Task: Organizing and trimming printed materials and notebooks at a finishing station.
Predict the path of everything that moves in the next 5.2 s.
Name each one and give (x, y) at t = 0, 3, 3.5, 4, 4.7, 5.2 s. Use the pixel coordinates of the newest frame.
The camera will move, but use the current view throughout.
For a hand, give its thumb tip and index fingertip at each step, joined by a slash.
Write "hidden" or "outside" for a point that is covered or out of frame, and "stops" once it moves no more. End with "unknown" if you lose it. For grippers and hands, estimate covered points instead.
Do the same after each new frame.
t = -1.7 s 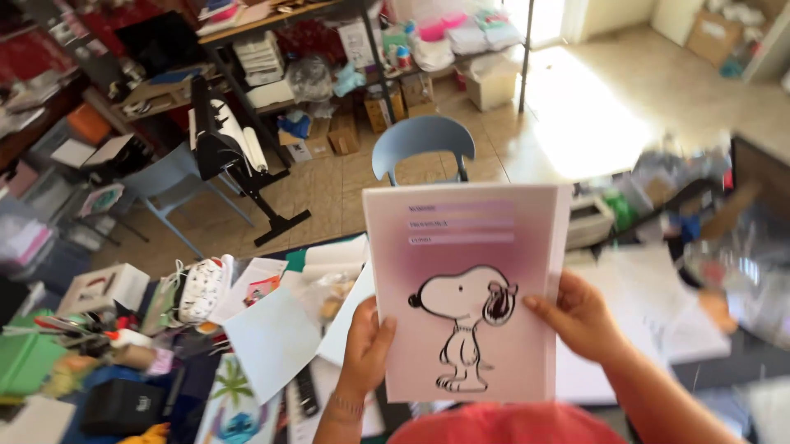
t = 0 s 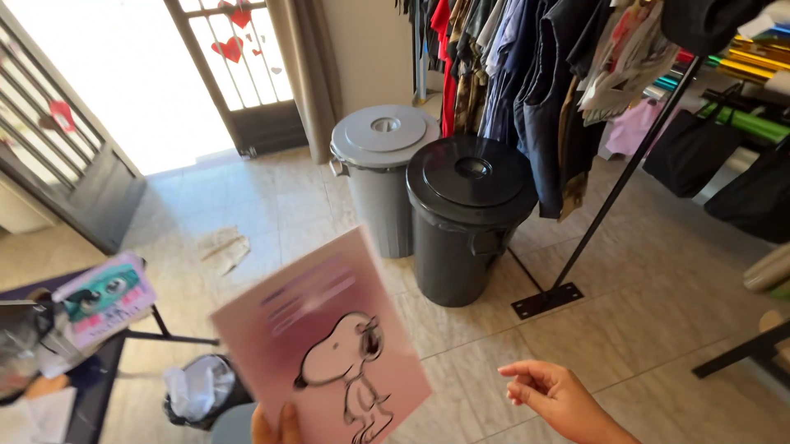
pink Snoopy cover sheet: (327, 349) hidden hidden outside outside outside
left hand: (289, 408)/(275, 391) outside outside outside outside outside

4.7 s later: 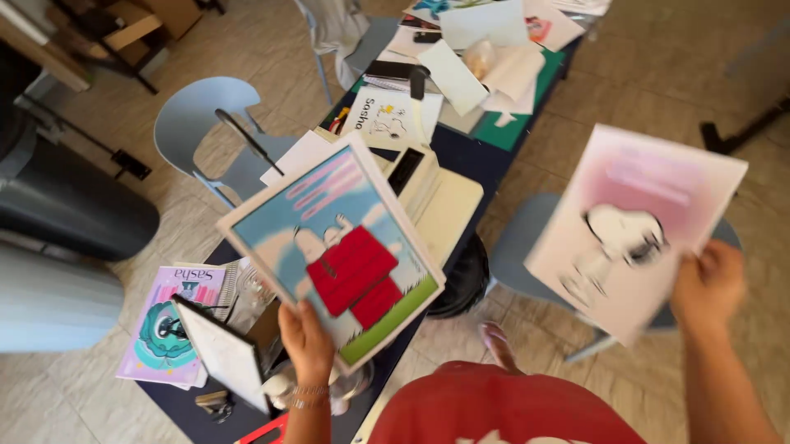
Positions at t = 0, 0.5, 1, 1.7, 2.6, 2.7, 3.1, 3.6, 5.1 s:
pink Snoopy cover sheet: (633, 232) (493, 125) (465, 128) (474, 125) stops
Snoopy red doghouse cover sheet: (336, 253) (332, 217) (337, 199) (362, 246) hidden hidden hidden hidden hidden
lined punched notebook sheet: hidden hidden hidden hidden (467, 222) (464, 221) (460, 223) (467, 214) (448, 217)
left hand: (300, 301)/(306, 295) (314, 267)/(317, 271) (320, 255)/(304, 264) (285, 321)/(287, 284) (382, 305)/(370, 293) (383, 306)/(367, 293) (381, 309)/(365, 300) (384, 304)/(377, 304) (369, 306)/(376, 325)
right hand: (684, 251)/(699, 241) (519, 130)/(514, 128) (470, 136)/(477, 117) (467, 229)/(443, 232) (544, 155)/(537, 122) (544, 151)/(535, 120) (539, 149)/(531, 113) (532, 142)/(533, 108) (509, 148)/(503, 126)

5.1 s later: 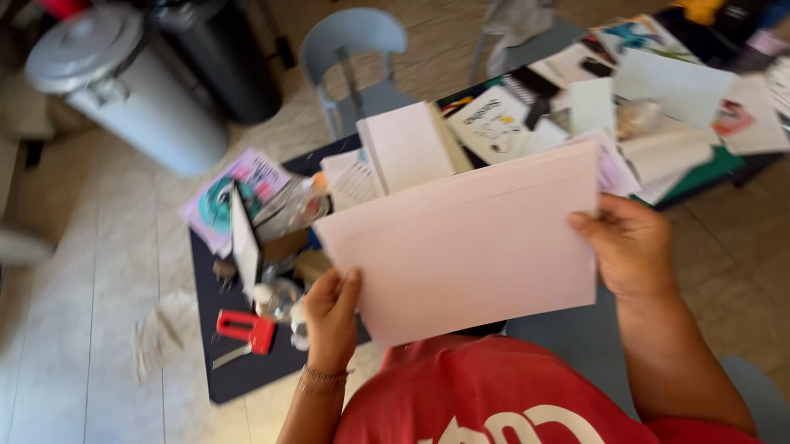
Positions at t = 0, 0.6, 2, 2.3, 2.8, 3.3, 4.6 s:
lined punched notebook sheet: (469, 244) (467, 245) (513, 275) (521, 281) (492, 275) (486, 274) (492, 286)
left hand: (355, 273)/(351, 291) (355, 271)/(357, 257) (435, 278)/(440, 278) (449, 289)/(453, 292) (441, 313)/(446, 321) (436, 311)/(441, 318) (426, 314)/(421, 314)
right hand: (572, 218)/(582, 193) (574, 225)/(579, 199) (573, 247)/(580, 236) (562, 246)/(568, 239) (529, 244)/(533, 238) (522, 243)/(528, 237) (525, 252)/(531, 243)

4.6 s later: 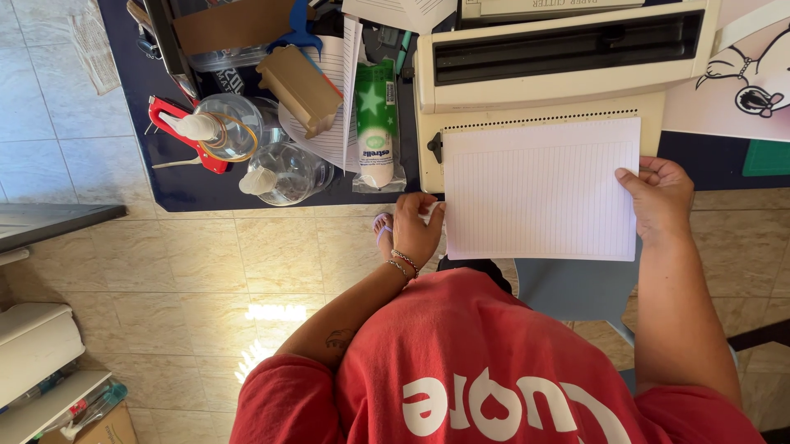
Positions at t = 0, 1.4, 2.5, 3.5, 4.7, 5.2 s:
left hand: (440, 205)/(433, 202) (433, 149)/(437, 138) (432, 153)/(435, 132) (452, 216)/(447, 227) (452, 215)/(445, 223) (450, 205)/(451, 212)

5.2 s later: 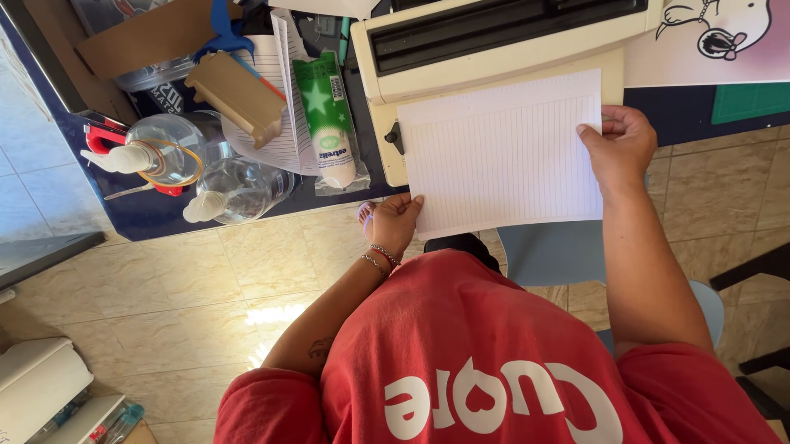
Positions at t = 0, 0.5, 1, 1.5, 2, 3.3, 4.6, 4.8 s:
lined punched notebook sheet: (504, 155) (503, 147) (502, 144) stops
left hand: (420, 197)/(423, 204) (421, 193)/(425, 194) (422, 186)/(417, 197) (417, 181)/(400, 200) (419, 184)/(410, 196) (430, 197)/(433, 199) stops
right hand: (582, 124)/(601, 109) (583, 114)/(600, 99) (583, 107)/(601, 92) (582, 96)/(602, 82) (581, 96)/(603, 83) (601, 168)/(607, 170) unknown

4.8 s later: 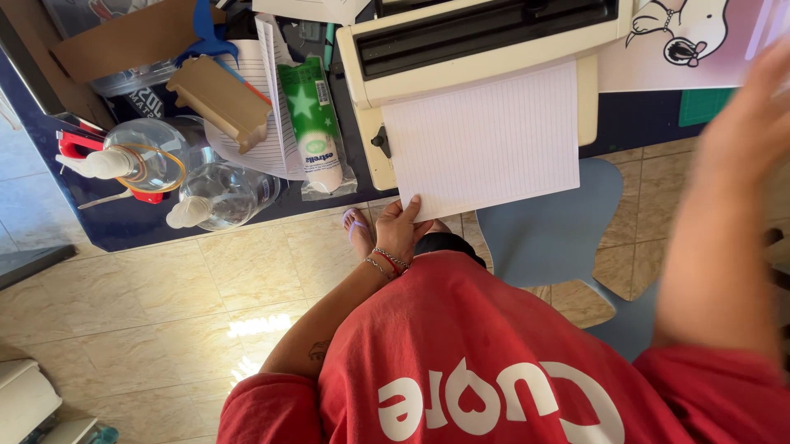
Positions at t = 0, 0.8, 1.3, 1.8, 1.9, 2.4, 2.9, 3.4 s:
Snoopy red doghouse cover sheet: hidden hidden hidden hidden hidden hidden (460, 138) (483, 133)
lined punched notebook sheet: (484, 138) (486, 137) (485, 136) (485, 135) (486, 135) (485, 136) (592, 188) (714, 73)
left hand: (416, 196)/(419, 199) (416, 193)/(415, 199) (417, 192)/(415, 199) (418, 193)/(415, 199) (418, 192)/(415, 199) (397, 186)/(408, 200) (413, 194)/(413, 200) (415, 194)/(415, 196)

